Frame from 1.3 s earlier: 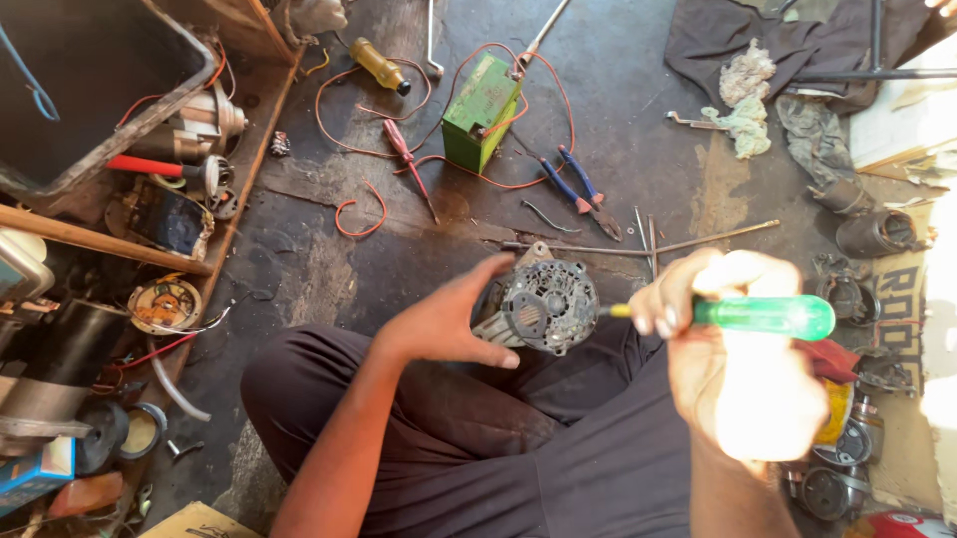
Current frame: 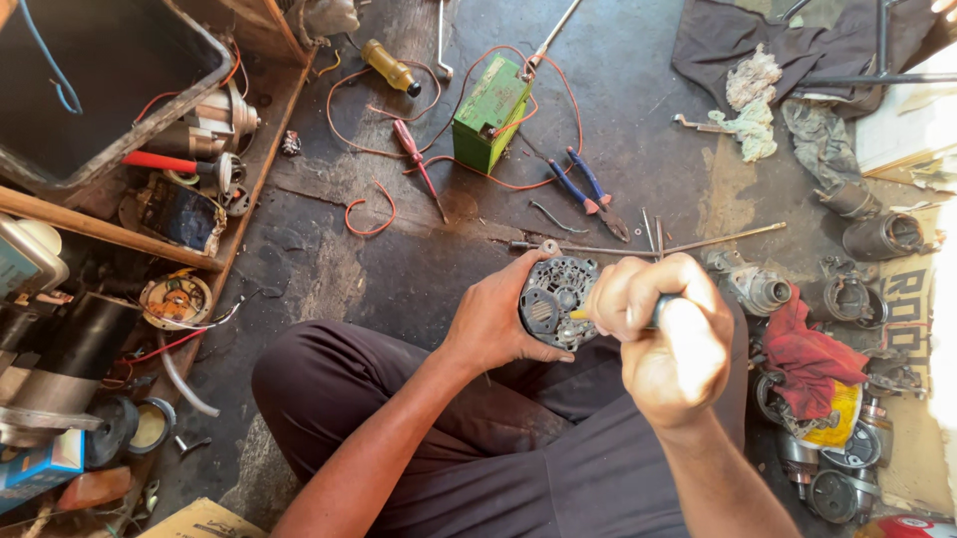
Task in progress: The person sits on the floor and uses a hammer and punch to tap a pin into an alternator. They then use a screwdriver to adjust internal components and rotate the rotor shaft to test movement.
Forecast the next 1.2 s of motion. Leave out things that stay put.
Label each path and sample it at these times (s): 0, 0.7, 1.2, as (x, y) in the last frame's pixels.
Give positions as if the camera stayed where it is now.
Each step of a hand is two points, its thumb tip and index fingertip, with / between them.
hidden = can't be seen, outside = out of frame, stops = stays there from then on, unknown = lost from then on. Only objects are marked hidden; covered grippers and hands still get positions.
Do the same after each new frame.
left hand: (571, 358)/(550, 250) (570, 364)/(564, 244) (579, 322)/(598, 301)
right hand: (668, 303)/(644, 322) (744, 275)/(644, 296) (738, 283)/(644, 271)

